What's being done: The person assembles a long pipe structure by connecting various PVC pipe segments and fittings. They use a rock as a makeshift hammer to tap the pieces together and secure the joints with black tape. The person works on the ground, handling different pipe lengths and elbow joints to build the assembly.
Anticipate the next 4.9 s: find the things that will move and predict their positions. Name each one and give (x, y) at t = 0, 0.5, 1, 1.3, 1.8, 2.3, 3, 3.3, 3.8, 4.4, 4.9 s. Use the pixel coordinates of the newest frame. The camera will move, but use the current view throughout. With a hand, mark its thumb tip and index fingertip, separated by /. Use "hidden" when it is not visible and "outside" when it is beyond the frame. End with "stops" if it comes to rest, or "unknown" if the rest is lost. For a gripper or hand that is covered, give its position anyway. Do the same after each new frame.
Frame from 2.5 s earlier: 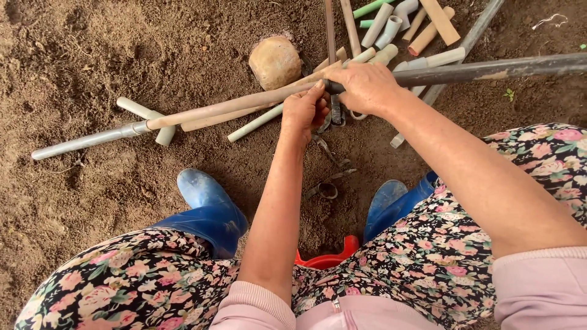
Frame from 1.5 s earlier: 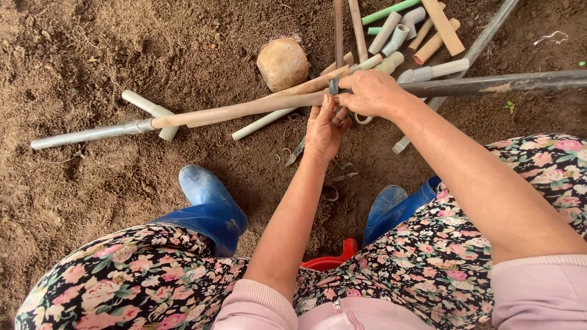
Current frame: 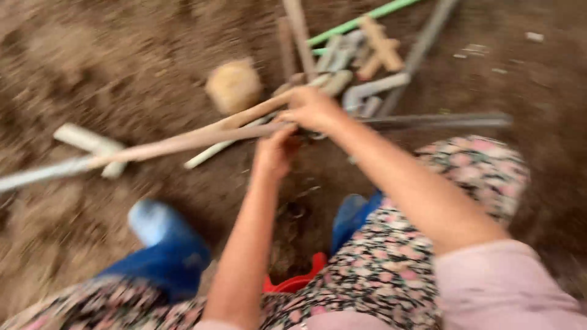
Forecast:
pink hose joined to grey pipes: (271, 129) (260, 127) (247, 136) (248, 137) (247, 133) (248, 133) (251, 136) (260, 133) (294, 114) (444, 90) (432, 100)
left hand: (291, 126)/(286, 120) (285, 122)/(283, 122) (205, 119)/(225, 134) (205, 118)/(223, 133) (212, 105)/(234, 122) (218, 110)/(244, 123) (208, 114)/(234, 125) (208, 114)/(235, 118) (195, 110)/(224, 105) (200, 118)/(213, 115) (179, 90)/(210, 98)
right hand: (283, 121)/(279, 108) (273, 127)/(267, 116) (282, 129)/(280, 131) (284, 132)/(283, 136) (288, 157)/(290, 160) (290, 161)/(296, 166) (307, 151)/(296, 107) (286, 142)/(289, 136) (321, 136)/(326, 119) (492, 99)/(495, 80) (470, 115)/(473, 104)

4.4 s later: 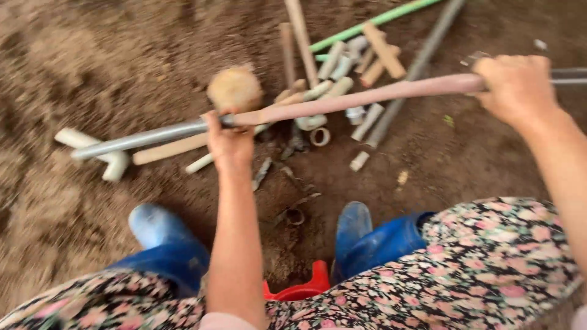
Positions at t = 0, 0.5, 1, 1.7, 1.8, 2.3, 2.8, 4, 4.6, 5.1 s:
pink hose joined to grey pipes: (440, 85) (431, 95) (336, 92) (210, 127) (210, 127) (211, 134) (197, 152) (134, 158) (140, 156) (140, 150)
roll of black tape: (320, 137) (320, 137) (320, 137) (320, 137) (312, 134) (333, 137) hidden (411, 120) stops
left hand: (208, 114)/(221, 112) (194, 84)/(224, 92) (123, 90)/(96, 87) (191, 152)/(201, 141) (199, 147)/(209, 145) (196, 136)/(202, 135) (198, 144)/(202, 147) (243, 133)/(233, 124) (269, 138)/(261, 128) (269, 146)/(264, 128)
right hand: (483, 94)/(486, 76) (464, 109)/(467, 99) (367, 82)/(379, 93) (322, 136)/(326, 134) (315, 149)/(321, 141) (331, 151)/(335, 150) (405, 110)/(405, 112) (316, 116)/(323, 111) (359, 133)/(366, 134) (365, 132)/(367, 131)

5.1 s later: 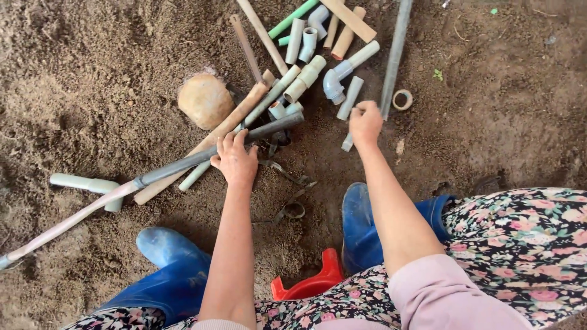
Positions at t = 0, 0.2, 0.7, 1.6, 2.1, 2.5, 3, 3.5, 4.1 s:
pink hose joined to grey pipes: (124, 190) (129, 186) (101, 187) (109, 182) (112, 185) (108, 187) stops
long tan hose piece: (211, 140) (211, 140) (211, 140) (332, 44) (383, 33) (417, 63) (392, 60) stops
long pale green pipe: (246, 124) (246, 124) (246, 124) (324, 23) (363, 69) (358, 56) (373, 44) (393, 34) (382, 40)
left hand: (256, 148)/(246, 131) (251, 147)/(244, 132) (222, 123)/(207, 111) (218, 118)/(205, 106) (227, 130)/(213, 117) (224, 131)/(210, 118) (225, 128)/(209, 115) (225, 128)/(210, 116) (225, 133)/(211, 118)
right hand: (356, 109)/(359, 107) (331, 119)/(335, 114) (262, 103)/(255, 95) (360, 88)/(365, 75) (371, 85)/(396, 72) (322, 107)/(340, 101) (312, 73)/(314, 62) (317, 66)/(319, 58) (312, 65)/(319, 60)

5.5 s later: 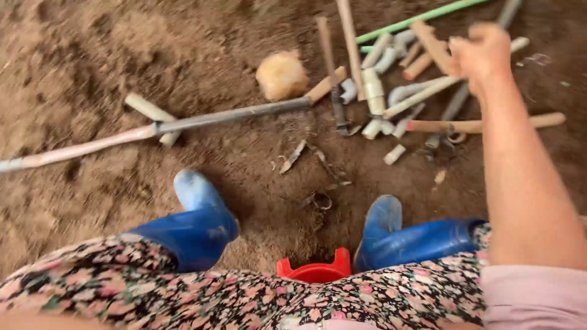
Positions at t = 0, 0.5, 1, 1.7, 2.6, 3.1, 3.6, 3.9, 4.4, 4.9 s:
pink hose joined to grey pipes: (139, 134) (139, 134) (139, 134) (139, 134) (155, 131) (169, 148) (169, 141) (172, 139) (167, 135) (166, 138)
pale pipe with elbow fitting: (154, 113) (154, 113) (154, 113) (171, 129) (338, 129) (405, 103) (375, 108) stops

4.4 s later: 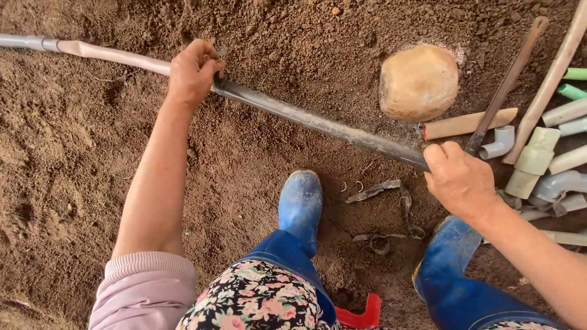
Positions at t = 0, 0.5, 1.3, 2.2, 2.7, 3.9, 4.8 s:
pink hose joined to grey pipes: (197, 77) (197, 83) (194, 82) (210, 88) (334, 86) (380, 88) (387, 89)
left hand: (216, 61)/(217, 60) (223, 68)/(222, 67) (207, 107)/(209, 99) (242, 100)/(247, 105) (365, 111)/(364, 117) (401, 104)/(393, 112) (401, 102)/(414, 83)
right hand: (438, 162)/(437, 158) (444, 160)/(441, 166) (443, 173)/(451, 164) (476, 172)/(484, 167) outside (426, 119)/(424, 80) (440, 112)/(444, 87)

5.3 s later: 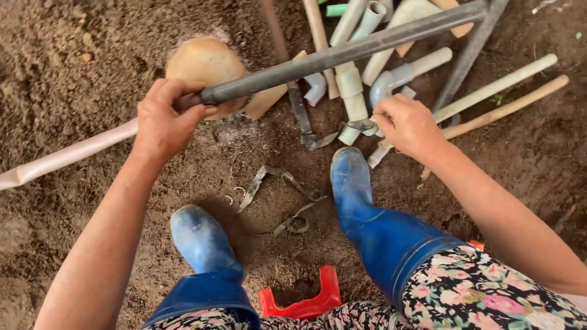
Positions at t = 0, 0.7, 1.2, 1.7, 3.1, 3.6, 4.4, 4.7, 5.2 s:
pink hose joined to grey pipes: (183, 104) (179, 105) (182, 107) (188, 106) (198, 104) (204, 102) (190, 105) (188, 100) (197, 101)
roll of black tape: hidden hidden (448, 109) (471, 91) (217, 157) (233, 149) (222, 149) (221, 155) (214, 153)
left hand: (209, 109)/(200, 89) (206, 112)/(196, 92) (209, 111)/(199, 93) (212, 114)/(202, 93) (203, 114)/(196, 108) (233, 148)/(224, 150) (216, 145)/(216, 137) (227, 142)/(222, 138) (219, 140)/(216, 133)
right hand: (380, 121)/(383, 117) (434, 102)/(435, 103) (454, 92)/(459, 107) (482, 89)/(483, 79) (234, 102)/(237, 94) (233, 100)/(235, 89) (213, 98)/(225, 88) (211, 94)/(220, 82) (227, 98)/(226, 79)

